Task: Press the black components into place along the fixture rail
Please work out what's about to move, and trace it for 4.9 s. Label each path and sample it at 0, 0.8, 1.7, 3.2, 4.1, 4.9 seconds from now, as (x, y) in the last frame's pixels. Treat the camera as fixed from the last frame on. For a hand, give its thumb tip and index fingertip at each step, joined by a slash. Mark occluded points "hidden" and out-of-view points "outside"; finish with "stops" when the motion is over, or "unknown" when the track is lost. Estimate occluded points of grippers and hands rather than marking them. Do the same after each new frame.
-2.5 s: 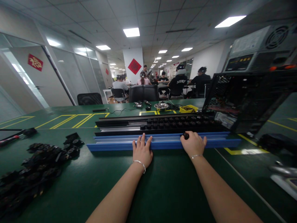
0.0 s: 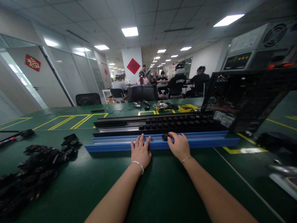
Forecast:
small black component: (166, 136) (159, 137) (149, 138) (132, 138) (120, 138) (105, 139)
right hand: (170, 137)/(169, 134) (165, 141)/(162, 141) (159, 149)/(152, 141) (161, 144)/(165, 143) stops

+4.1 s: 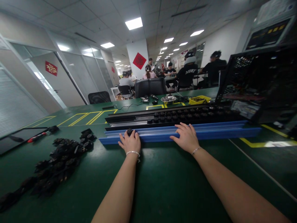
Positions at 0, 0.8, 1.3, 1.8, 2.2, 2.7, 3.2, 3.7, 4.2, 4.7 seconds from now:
small black component: (130, 132) (116, 133) (106, 134) (75, 143) hidden hidden hidden hidden hidden hidden
long blue rail: (169, 133) (169, 133) (169, 133) (169, 133) (169, 133) (169, 133) (170, 134) (171, 129) (169, 119) (167, 124)
long black rail with components: (168, 121) (168, 121) (168, 121) (168, 121) (168, 121) (169, 121) (168, 114) (166, 109) (167, 128) (173, 136)
small black component: hidden hidden hidden (151, 120) (151, 120) (152, 120) (152, 109) (147, 102) (147, 124) (159, 131)
small black component: hidden hidden hidden (157, 120) (157, 120) (158, 119) (158, 110) (154, 103) (153, 124) (164, 132)
left hand: (136, 133)/(135, 131) (121, 133)/(121, 133) (111, 134)/(111, 133) (89, 140)/(81, 141) (130, 124)/(130, 122) (146, 128)/(146, 126) (146, 116)/(145, 115) (138, 114)/(135, 114) (138, 135)/(137, 134) (150, 141)/(149, 139)
right hand: (171, 136)/(175, 136) (172, 136)/(177, 136) (172, 136)/(177, 136) (173, 136)/(176, 134) (174, 136)/(175, 134) (174, 136)/(172, 130) (173, 140)/(172, 139) (175, 137)/(173, 132) (170, 145)/(166, 139) (184, 143)/(172, 145)

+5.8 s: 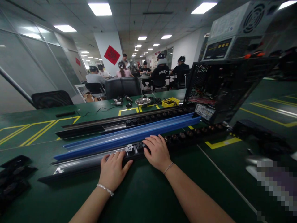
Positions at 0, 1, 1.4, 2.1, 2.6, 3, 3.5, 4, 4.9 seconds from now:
long black rail with components: (149, 147) (150, 157) (146, 155) stops
small black component: (130, 149) (129, 160) (125, 159) (124, 156) (118, 158) (116, 159) (111, 160) (108, 160) (101, 163)
left hand: (130, 160)/(126, 152) (134, 163)/(135, 148) (132, 164)/(132, 150) (130, 163)/(133, 149) (127, 163)/(129, 149) (126, 166)/(128, 149) (125, 167)/(124, 149) (122, 169)/(121, 150) (116, 168)/(115, 152)
right hand: (145, 148)/(142, 142) (146, 149)/(142, 141) (146, 149)/(142, 142) (142, 154)/(136, 145) stops

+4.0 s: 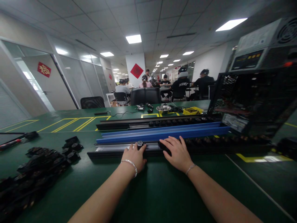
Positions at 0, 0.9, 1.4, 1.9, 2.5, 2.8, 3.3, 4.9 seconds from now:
small black component: (140, 144) (135, 145) (131, 145) (126, 146) (125, 146) (118, 146) (110, 147) (90, 148)
left hand: (146, 160)/(145, 145) (141, 158)/(140, 145) (138, 155)/(137, 146) (134, 153)/(131, 147) (131, 152)/(130, 146) (124, 149)/(126, 146) (115, 147)/(118, 146) (94, 147)/(98, 147)

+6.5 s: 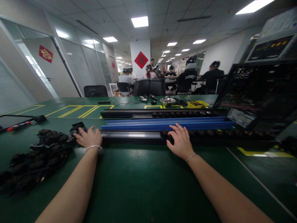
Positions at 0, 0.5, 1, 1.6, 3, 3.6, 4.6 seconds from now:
small black component: (164, 134) (159, 135) (155, 133) (153, 133) (142, 132) (135, 132) (125, 132)
left hand: (97, 129)/(94, 128) (147, 142)/(147, 130) (162, 151)/(162, 134) (159, 148)/(159, 134) (146, 145)/(146, 132) (142, 145)/(139, 132) (132, 144)/(128, 131)
right hand: (168, 140)/(168, 136) (165, 143)/(163, 136) (163, 147)/(159, 136) (167, 144)/(163, 138) stops

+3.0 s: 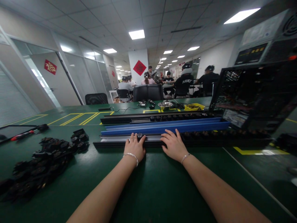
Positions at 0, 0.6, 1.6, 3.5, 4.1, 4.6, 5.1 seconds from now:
small black component: (140, 136) (133, 136) (123, 137) (101, 137) (95, 138) (86, 141) (78, 143)
left hand: (144, 148)/(144, 136) (140, 148)/(138, 136) (131, 148)/(127, 136) (106, 136)/(105, 141) (99, 135)/(101, 139) unknown

